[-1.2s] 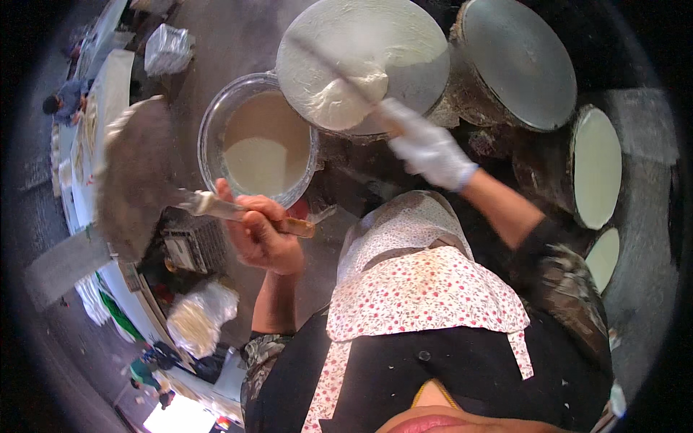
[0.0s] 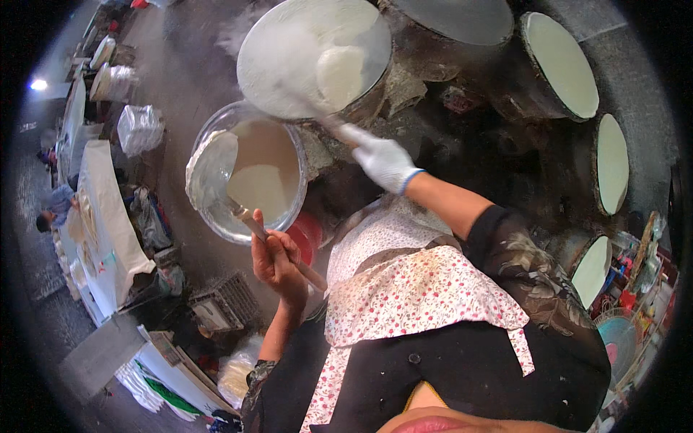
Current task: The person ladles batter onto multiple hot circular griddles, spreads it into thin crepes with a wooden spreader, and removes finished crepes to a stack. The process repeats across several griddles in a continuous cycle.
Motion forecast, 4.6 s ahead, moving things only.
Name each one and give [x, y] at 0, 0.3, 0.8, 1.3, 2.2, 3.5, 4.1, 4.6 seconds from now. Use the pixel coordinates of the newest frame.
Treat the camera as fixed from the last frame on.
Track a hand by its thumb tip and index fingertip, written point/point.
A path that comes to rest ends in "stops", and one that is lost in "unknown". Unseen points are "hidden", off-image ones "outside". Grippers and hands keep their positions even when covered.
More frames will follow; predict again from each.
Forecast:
metal ladle with wooden handle: [238, 211] [229, 198] [228, 196] [227, 202] [215, 134] [205, 149] outside [429, 23]
long flat wooden spreader: [319, 116] [299, 121] [331, 99] [318, 63] [294, 91] [296, 134] [459, 44] [474, 73]
left hand: [271, 235]/[255, 212] [258, 218]/[244, 196] [260, 220]/[243, 194] [260, 228]/[246, 206] [219, 149]/[229, 140] [194, 162]/[198, 152] outside [412, 42]/[421, 23]
right hand: [357, 145]/[346, 123] [356, 149]/[344, 133] [364, 134]/[350, 117] [352, 102]/[342, 84] [335, 115]/[329, 103] [340, 173]/[335, 154] [464, 104]/[468, 80] [461, 123]/[475, 109]

